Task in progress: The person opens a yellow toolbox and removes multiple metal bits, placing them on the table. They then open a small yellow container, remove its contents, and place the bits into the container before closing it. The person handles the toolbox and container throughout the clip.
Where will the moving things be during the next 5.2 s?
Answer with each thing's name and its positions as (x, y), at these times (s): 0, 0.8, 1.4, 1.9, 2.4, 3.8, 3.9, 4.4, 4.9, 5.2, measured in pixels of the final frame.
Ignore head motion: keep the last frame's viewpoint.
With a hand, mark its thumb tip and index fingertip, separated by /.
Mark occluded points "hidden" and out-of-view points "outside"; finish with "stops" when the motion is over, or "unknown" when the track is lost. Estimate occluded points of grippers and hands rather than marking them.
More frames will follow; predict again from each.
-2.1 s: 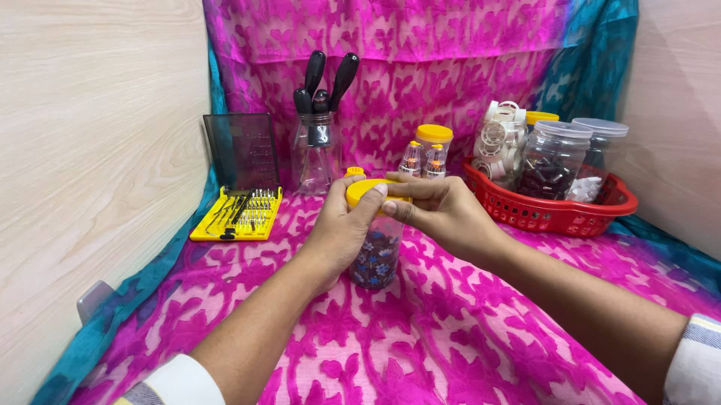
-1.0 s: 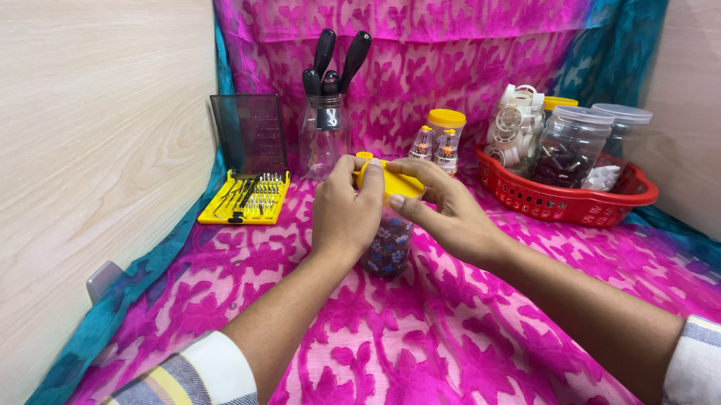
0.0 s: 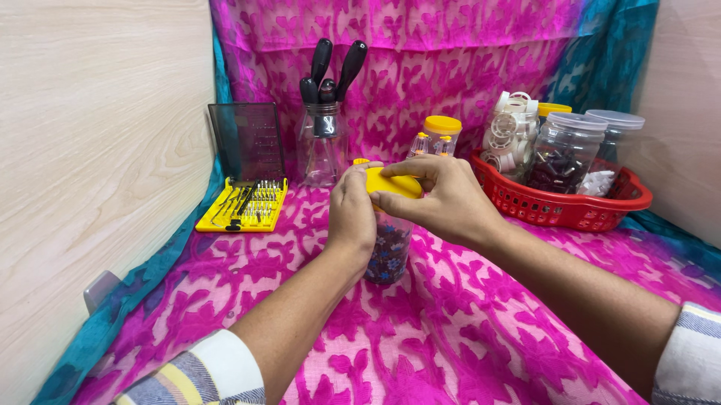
clear floral plastic jar: (389, 244) (396, 245) (395, 245) (394, 243) (392, 238) (605, 154) (598, 154) (598, 161) (620, 188) (620, 188)
yellow jar lid: (392, 183) (397, 184) (395, 186) (394, 186) (396, 187) (632, 108) (624, 111) (609, 128) (627, 161) (627, 161)
left hand: (354, 169)/(382, 167) (356, 174)/(382, 170) (354, 172)/(381, 172) (357, 173)/(382, 172) (340, 187)/(370, 200) (565, 117)/(573, 148) (570, 119)/(576, 141) (601, 124)/(571, 154) (606, 163)/(585, 161) (564, 155)/(554, 154)
right hand: (376, 198)/(386, 170) (385, 197)/(384, 177) (384, 192)/(383, 178) (395, 202)/(391, 161) (381, 252)/(406, 199) (595, 146)/(618, 133) (590, 146)/(610, 136) (589, 160)/(606, 155) (620, 167)/(677, 140) (576, 162)/(593, 148)

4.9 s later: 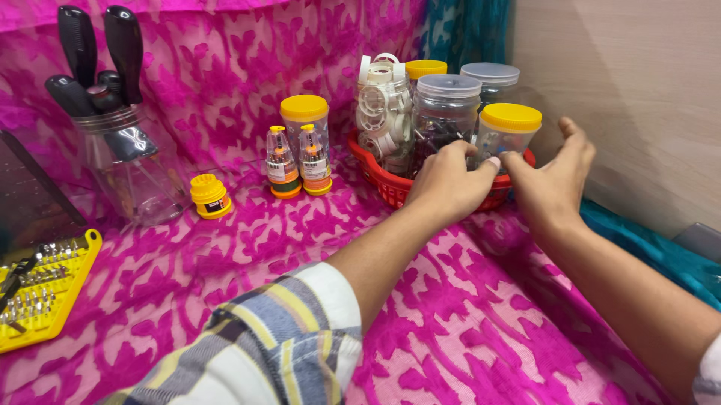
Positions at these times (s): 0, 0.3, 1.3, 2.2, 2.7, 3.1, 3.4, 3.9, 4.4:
yellow toolbox with smoky lid: (32, 247) (32, 247) (21, 238) outside outside outside outside stops
left hand: (495, 160)/(473, 153) (444, 159)/(435, 154) (17, 323)/(4, 307) outside outside outside outside outside outside
right hand: (511, 154)/(568, 116) (459, 168)/(476, 145) (128, 210)/(139, 199) (78, 248)/(88, 240) (151, 282)/(153, 272) (180, 331)/(177, 309) outside outside (217, 388)/(221, 393)

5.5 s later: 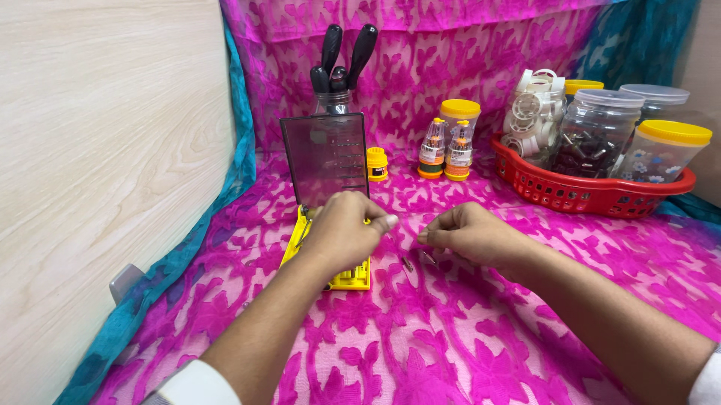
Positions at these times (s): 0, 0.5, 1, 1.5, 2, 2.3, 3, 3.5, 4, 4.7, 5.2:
small metal bit: hidden hidden (355, 231) (433, 248) (442, 275) stops
small metal bit: hidden hidden hidden hidden hidden hidden (369, 232) (439, 244) (435, 251) hidden hidden
left hand: (394, 221)/(383, 222) (328, 240)/(326, 234) (343, 246)/(339, 245) (381, 209)/(375, 210) (360, 223)/(357, 219) (323, 249)/(324, 239) (333, 245)/(327, 246) (339, 222)/(336, 223) (421, 231)/(414, 228) (345, 264)/(344, 252) (345, 262)/(335, 256)
right hand: (422, 239)/(423, 251) (362, 246)/(361, 251) (361, 221)/(360, 228) (435, 236)/(436, 247) (406, 233)/(404, 235) (351, 244)/(352, 245) (376, 221)/(382, 228) (446, 234)/(446, 244) (446, 238)/(445, 245) (367, 259)/(367, 260) (358, 264)/(362, 261)

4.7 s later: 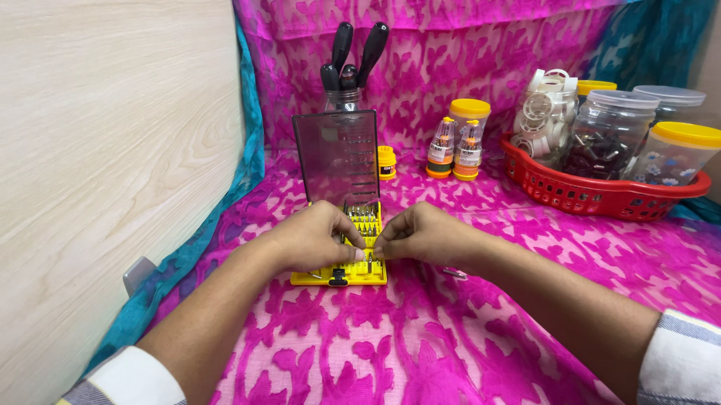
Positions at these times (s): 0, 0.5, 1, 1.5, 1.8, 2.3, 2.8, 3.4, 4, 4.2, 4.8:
small metal bit: hidden hidden (351, 254) (434, 235) (444, 248) hidden hidden hidden hidden hidden hidden
small metal bit: hidden hidden hidden (448, 234) (450, 249) hidden hidden hidden hidden hidden hidden
small metal bit: hidden hidden hidden hidden hidden hidden hidden (385, 241) (445, 249) hidden hidden
left hand: (357, 260)/(356, 249) (357, 259)/(348, 252) (358, 243)/(343, 243) (439, 220)/(424, 218) (447, 217)/(436, 216) (354, 248)/(352, 240) (341, 259)/(339, 253) (340, 247)/(336, 243) (419, 230)/(420, 224) (381, 217)/(379, 214) (358, 263)/(354, 255)
right hand: (380, 256)/(380, 256) (370, 260)/(375, 258) (370, 247)/(376, 253) (449, 225)/(454, 231) (466, 226)/(471, 233) (395, 251)/(394, 251) (368, 258)/(368, 258) (388, 231)/(394, 239) (454, 227)/(456, 232) (440, 232)/(439, 236) (363, 262)/(367, 258)

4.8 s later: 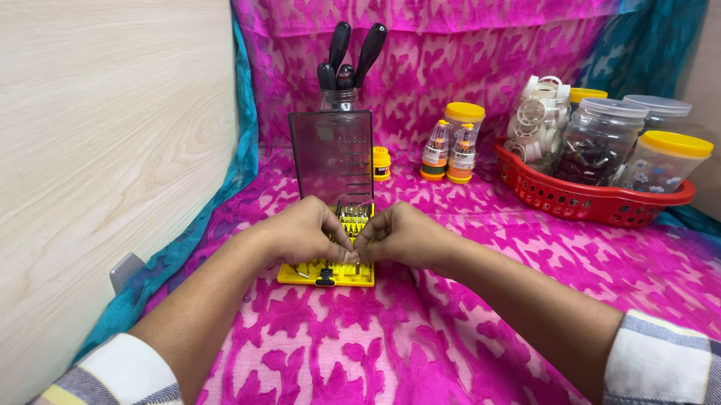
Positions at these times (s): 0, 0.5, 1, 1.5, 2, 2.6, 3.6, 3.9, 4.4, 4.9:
left hand: (352, 263)/(349, 255) (344, 256)/(341, 252) (345, 229)/(345, 233) (352, 202)/(351, 205) (342, 207)/(343, 209) (409, 214)/(407, 216) (378, 199)/(376, 202) (359, 196)/(358, 199) (335, 208)/(336, 211) (352, 230)/(352, 220)
right hand: (357, 262)/(361, 258) (358, 261)/(359, 256) (359, 254)/(362, 255) (356, 261)/(359, 254) (350, 253)/(356, 254) (424, 222)/(429, 227) (416, 226)/(422, 229) (409, 223)/(411, 226) (392, 218)/(392, 219) (364, 229)/(365, 229)

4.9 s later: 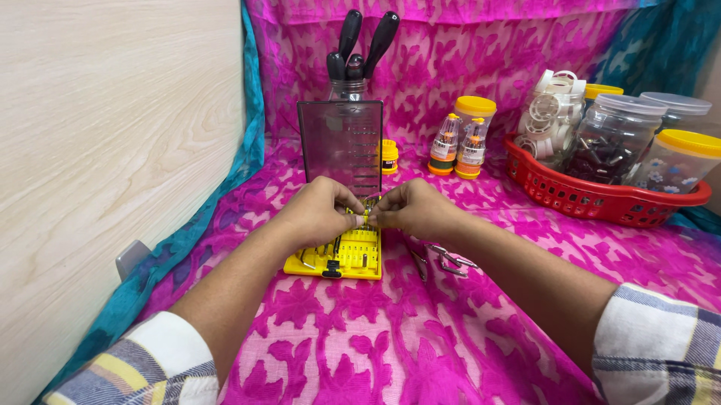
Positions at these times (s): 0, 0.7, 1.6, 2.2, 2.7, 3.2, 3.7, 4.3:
small metal bit: hidden hidden (392, 214) (448, 222) hidden hidden hidden hidden
left hand: (361, 222)/(360, 213) (361, 225)/(360, 216) (388, 217)/(386, 209) (423, 241)/(406, 232) (389, 207)/(381, 203) (347, 202)/(343, 201) (358, 219)/(356, 212) (358, 214)/(354, 210)
right hand: (373, 222)/(373, 222) (374, 218)/(375, 219) (395, 202)/(390, 202) (454, 212)/(446, 208) (430, 216)/(427, 217) (400, 213)/(395, 211) (371, 218)/(373, 212) (411, 199)/(413, 200)

